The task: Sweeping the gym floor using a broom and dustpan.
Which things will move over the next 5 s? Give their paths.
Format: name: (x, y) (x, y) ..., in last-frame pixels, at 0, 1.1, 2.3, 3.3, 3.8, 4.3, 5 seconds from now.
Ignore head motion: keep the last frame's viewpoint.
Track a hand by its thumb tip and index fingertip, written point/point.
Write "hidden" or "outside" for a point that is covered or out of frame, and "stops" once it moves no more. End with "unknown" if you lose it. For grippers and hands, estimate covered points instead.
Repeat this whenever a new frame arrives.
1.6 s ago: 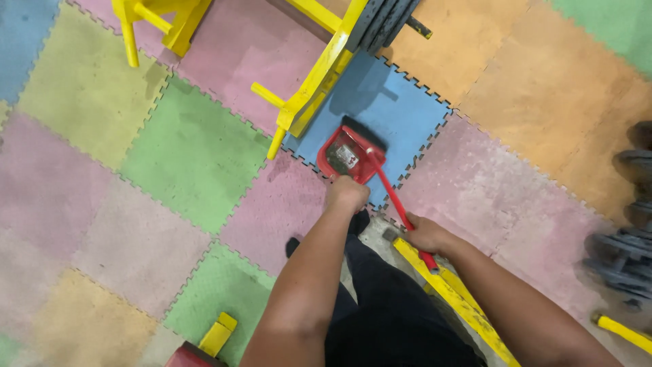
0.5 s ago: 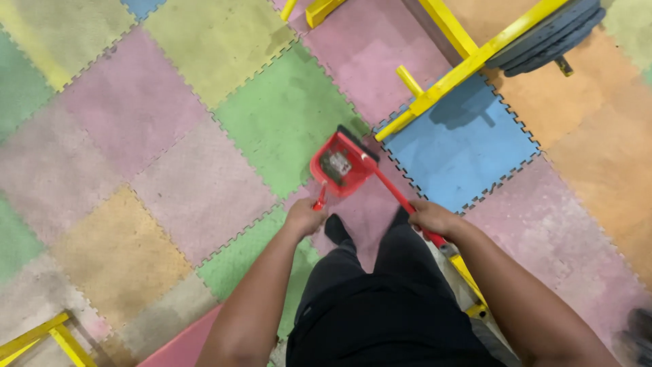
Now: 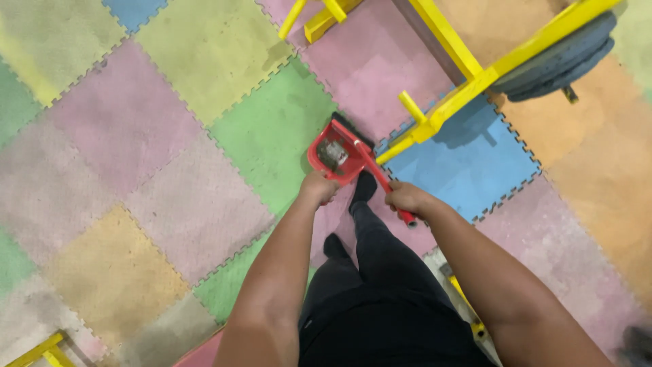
red dustpan: (335, 155) (399, 36) outside outside outside outside outside
red broom with black bristles: (374, 169) (479, 50) outside outside outside outside outside
left hand: (338, 183)/(335, 181) (400, 65)/(391, 77) outside outside outside outside outside
right hand: (387, 199)/(386, 197) (485, 81)/(482, 81) (497, 10)/(506, 10) outside outside outside outside

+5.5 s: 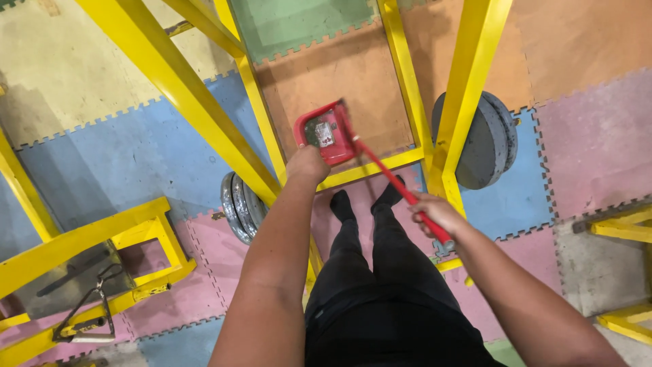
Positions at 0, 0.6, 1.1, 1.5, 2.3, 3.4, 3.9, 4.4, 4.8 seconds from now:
red dustpan: (325, 136) (323, 137) (319, 138) (318, 138) (314, 136) (324, 88) (332, 89) (325, 86) (298, 85)
red broom with black bristles: (381, 166) (375, 175) (360, 175) (401, 167) (361, 177) (374, 122) (378, 117) (396, 75) (374, 28)
left hand: (322, 165)/(318, 158) (318, 166)/(315, 160) (320, 166)/(316, 160) (318, 168)/(312, 162) (319, 166)/(312, 160) (329, 113)/(323, 111) (329, 112)/(321, 108) (322, 105)/(307, 103) (290, 106)/(283, 110)
right hand: (413, 209)/(407, 190) (390, 219)/(389, 200) (372, 218)/(367, 207) (399, 210)/(398, 200) (366, 222)/(364, 203) (402, 159)/(397, 142) (385, 155)/(386, 140) (423, 109)/(416, 100) (389, 63)/(391, 62)

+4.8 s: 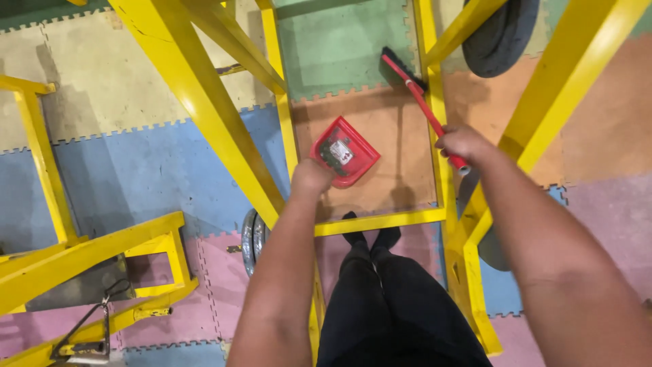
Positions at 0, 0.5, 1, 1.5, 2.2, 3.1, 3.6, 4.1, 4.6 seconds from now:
red dustpan: (343, 153) (334, 148) (333, 152) (334, 151) (342, 76) (349, 59) (348, 63) (324, 71) (312, 97)
red broom with black bristles: (425, 109) (393, 156) (375, 172) (401, 133) (419, 16) (403, 30) (390, 80) (399, 5) (325, 48)
left hand: (332, 172)/(324, 173) (339, 171)/(331, 167) (337, 170)/(329, 166) (316, 162)/(313, 171) (336, 91)/(335, 94) (354, 74)/(350, 77) (351, 72)/(344, 77) (322, 101)/(321, 112) (316, 120)/(313, 123)
right hand: (435, 144)/(436, 142) (426, 197)/(423, 179) (392, 206)/(390, 194) (423, 182)/(421, 160) (438, 49)/(433, 42) (439, 58)/(430, 49) (426, 110)/(415, 96) (403, 32)/(401, 33) (338, 83)/(345, 80)

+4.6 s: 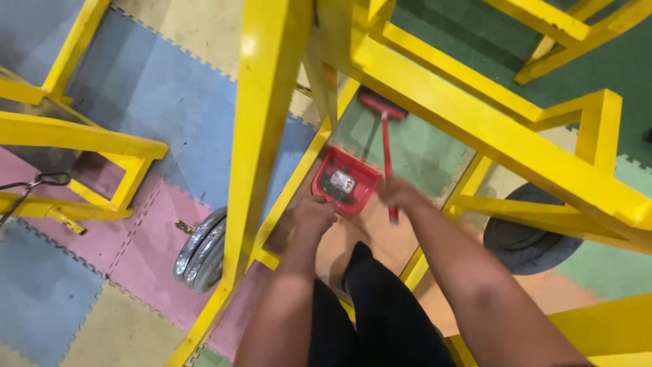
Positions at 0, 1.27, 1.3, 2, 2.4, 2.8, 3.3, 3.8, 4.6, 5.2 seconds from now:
red dustpan: (345, 182) (328, 207) (327, 209) (310, 270) (300, 262) (290, 272) (281, 306) (274, 316) (286, 326) (289, 327)
red broom with black bristles: (387, 148) (384, 217) (387, 218) (406, 186) (373, 180) (348, 259) (401, 215) (352, 268) (357, 218) (348, 268)
left hand: (333, 204)/(329, 202) (322, 243)/(322, 235) (318, 247)/(318, 237) (296, 333)/(298, 321) (312, 299)/(307, 302) (304, 306)/(299, 298) (297, 350)/(293, 339) (309, 340)/(306, 328) (319, 341)/(318, 334) (313, 347)/(316, 352)
right hand: (375, 183)/(383, 182) (409, 254)/(407, 231) (413, 252)/(410, 229) (435, 191)/(439, 193) (390, 201)/(393, 203) (387, 281)/(380, 263) (470, 236)/(471, 228) (403, 289)/(406, 282) (392, 236)/(393, 223) (434, 268)/(418, 256)

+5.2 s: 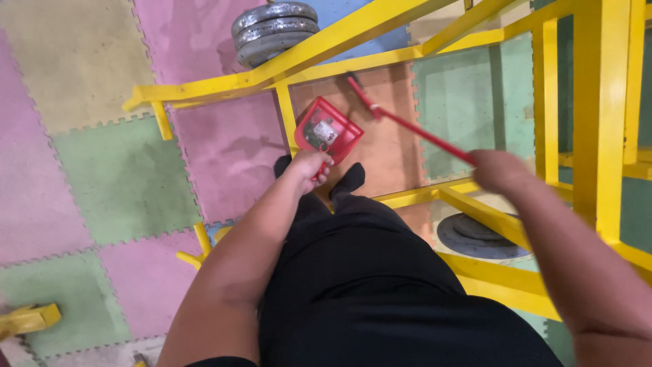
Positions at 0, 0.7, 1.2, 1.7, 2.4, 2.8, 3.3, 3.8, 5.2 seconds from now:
red dustpan: (327, 131) (288, 95) (271, 92) (256, 98) (202, 165) (174, 152) (148, 142) (118, 142) (116, 139)
red broom with black bristles: (413, 128) (356, 130) (389, 174) (324, 166) (336, 170) (277, 163) (217, 199) (163, 154) (153, 172)
left hand: (328, 159)/(329, 163) (279, 128)/(276, 129) (237, 130)/(243, 128) (221, 149)/(230, 145) (124, 197)/(133, 188) (144, 178)/(146, 176) (130, 173)/(132, 170) (119, 170)/(114, 172) (116, 168)/(112, 168)
right hand: (479, 170)/(468, 159) (376, 178)/(380, 175) (384, 223)/(391, 222) (333, 220)/(342, 214) (332, 200)/(341, 198) (305, 207)/(314, 197) (233, 277)/(253, 262) (167, 198)/(179, 195) (141, 220)/(151, 220)

